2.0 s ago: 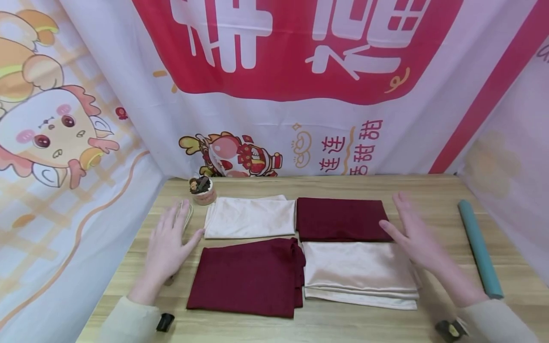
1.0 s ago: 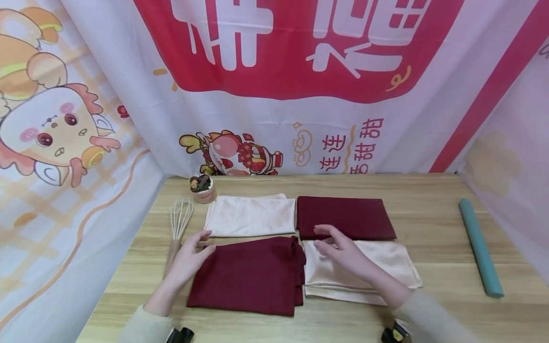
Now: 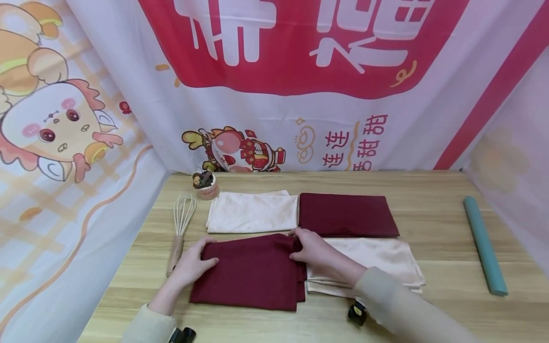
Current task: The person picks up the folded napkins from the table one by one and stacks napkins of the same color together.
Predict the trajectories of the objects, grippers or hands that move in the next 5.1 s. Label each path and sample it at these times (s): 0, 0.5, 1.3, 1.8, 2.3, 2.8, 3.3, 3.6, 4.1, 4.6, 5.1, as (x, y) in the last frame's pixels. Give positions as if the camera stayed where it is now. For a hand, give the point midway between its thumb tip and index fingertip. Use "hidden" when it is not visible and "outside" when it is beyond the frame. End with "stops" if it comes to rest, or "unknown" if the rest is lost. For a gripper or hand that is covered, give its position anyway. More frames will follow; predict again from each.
folded burgundy napkin: (250, 272) (251, 271) (245, 262) (257, 243) (288, 224) (325, 213) (348, 210) stops
left hand: (213, 249) (216, 251) (209, 235) (216, 215) (243, 201) (279, 191) (304, 189) (309, 191) (307, 195) (305, 200) (305, 215)
right hand: (284, 245) (282, 250) (280, 239) (293, 218) (321, 198) (354, 188) (375, 183) (378, 182) (378, 187) (382, 192) (380, 210)

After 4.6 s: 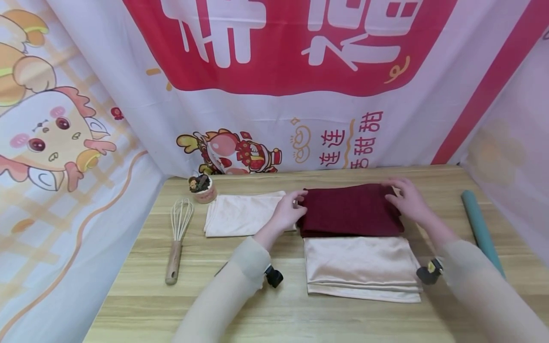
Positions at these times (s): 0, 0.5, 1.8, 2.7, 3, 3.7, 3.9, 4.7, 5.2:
folded cream satin napkin: (362, 268) (362, 268) (362, 268) (362, 269) (362, 271) (362, 272) (361, 275) (339, 267) (307, 240)
left hand: (302, 200) (302, 216) (303, 249) (311, 254) (316, 255) (324, 260) (323, 263) (299, 253) (266, 230)
right hand: (379, 189) (378, 208) (391, 242) (386, 248) (385, 249) (382, 253) (382, 256) (365, 251) (331, 222)

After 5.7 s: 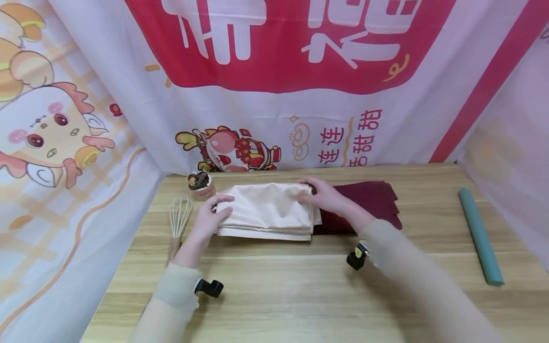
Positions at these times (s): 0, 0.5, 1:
folded cream satin napkin: (267, 211) (257, 203) (256, 206)
left hand: (229, 203) (220, 196) (211, 202)
right hand: (292, 191) (278, 182) (284, 186)

